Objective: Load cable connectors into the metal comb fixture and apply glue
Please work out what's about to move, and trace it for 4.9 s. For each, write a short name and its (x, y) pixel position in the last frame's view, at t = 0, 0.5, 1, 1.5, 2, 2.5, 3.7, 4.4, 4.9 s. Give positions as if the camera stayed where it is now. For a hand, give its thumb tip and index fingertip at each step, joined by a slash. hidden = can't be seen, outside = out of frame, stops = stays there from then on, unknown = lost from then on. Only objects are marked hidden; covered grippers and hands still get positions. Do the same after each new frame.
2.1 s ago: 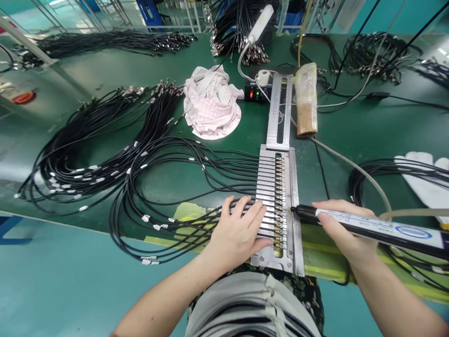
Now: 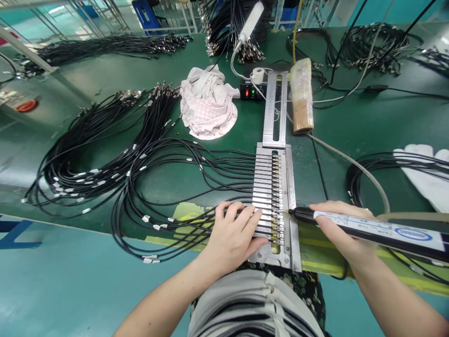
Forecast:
black glue syringe with white label: (372, 229) (363, 227) (363, 229) (365, 225) (365, 227) (370, 235) (361, 234) stops
left hand: (266, 237)/(261, 213) (267, 235)/(261, 211) (266, 236)/(261, 209) (266, 235)/(261, 210) (266, 235)/(261, 209) (260, 235)/(258, 223) (262, 233)/(259, 214) stops
right hand: (316, 213)/(311, 210) (313, 213)/(309, 210) (311, 216)/(308, 212) (315, 210)/(309, 205) (318, 212)/(313, 207) (329, 221)/(322, 212) (314, 220)/(310, 215) stops

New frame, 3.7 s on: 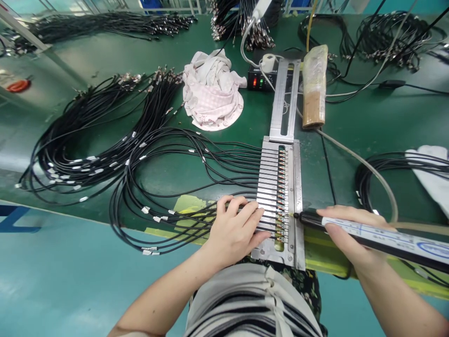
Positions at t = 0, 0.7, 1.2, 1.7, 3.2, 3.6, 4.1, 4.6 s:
black glue syringe with white label: (375, 237) (374, 237) (374, 238) (386, 248) (376, 246) (382, 248) (379, 252) (375, 255)
left hand: (267, 231)/(264, 210) (267, 230)/(264, 211) (267, 230)/(264, 210) (268, 253)/(264, 226) (269, 245)/(261, 216) (266, 250)/(262, 227) (268, 248)/(261, 224) (268, 247)/(262, 224)
right hand: (322, 220)/(319, 214) (322, 222)/(319, 216) (323, 222)/(319, 217) (330, 228)/(326, 221) (323, 229)/(319, 225) (331, 229)/(328, 224) (325, 232)/(320, 229) (324, 233)/(320, 232)

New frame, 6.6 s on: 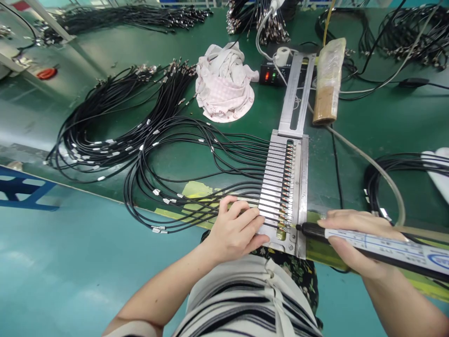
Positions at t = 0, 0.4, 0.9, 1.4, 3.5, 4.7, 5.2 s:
black glue syringe with white label: (377, 248) (376, 248) (381, 245) (376, 251) (390, 242) (389, 240) outside
left hand: (270, 237)/(264, 220) (270, 237)/(264, 220) (269, 243)/(265, 226) (272, 250)/(267, 227) (273, 249)/(268, 227) (273, 249)/(267, 226) (260, 228)/(267, 223)
right hand: (328, 230)/(322, 228) (328, 231)/(321, 228) (340, 230)/(333, 222) (328, 234)/(322, 230) (342, 224)/(339, 214) (335, 221)/(331, 213) (426, 200)/outside

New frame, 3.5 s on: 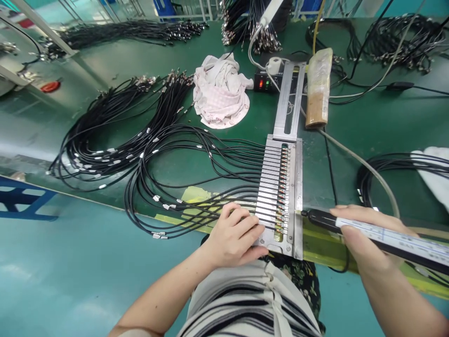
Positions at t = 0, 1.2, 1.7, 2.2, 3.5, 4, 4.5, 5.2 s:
black glue syringe with white label: (379, 239) (377, 236) outside (380, 186) (330, 119) (331, 117) (328, 110) (328, 87)
tape-wrapped syringe sleeve: (319, 88) (319, 88) (319, 88) (319, 88) (328, 73) (327, 73) (327, 70) (326, 50)
left hand: (270, 250)/(265, 229) (269, 250)/(264, 228) (256, 230)/(263, 224) (282, 143)/(282, 146) (341, 80)/(324, 65) (336, 81)/(325, 61) (337, 78)/(326, 58) (343, 57)/(324, 46)
right hand: (335, 223)/(332, 214) (328, 220)/(324, 213) (405, 198)/outside (364, 157)/(348, 157) (330, 112)/(317, 109) (345, 167)/(332, 158) (314, 132)/(327, 143) (319, 103)/(317, 114)

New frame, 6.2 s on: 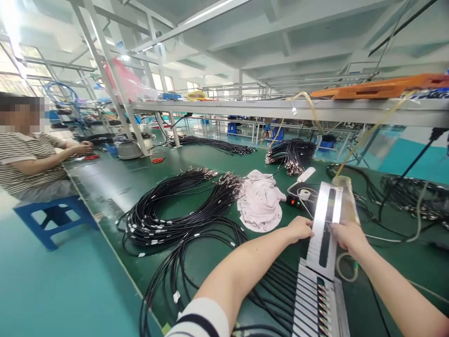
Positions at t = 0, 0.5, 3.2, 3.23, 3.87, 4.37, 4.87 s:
metal comb fixture with hinged lid: (319, 300) outside hidden hidden outside outside outside
bunch of black cables with connectors: (196, 267) (196, 267) (213, 275) (214, 272) (431, 278) (388, 253) (390, 262)
left hand: (320, 234)/(316, 230) (307, 307)/(326, 309) (184, 259)/(184, 254) (186, 258)/(185, 253) outside (408, 215)/(394, 211) (398, 223)/(388, 206)

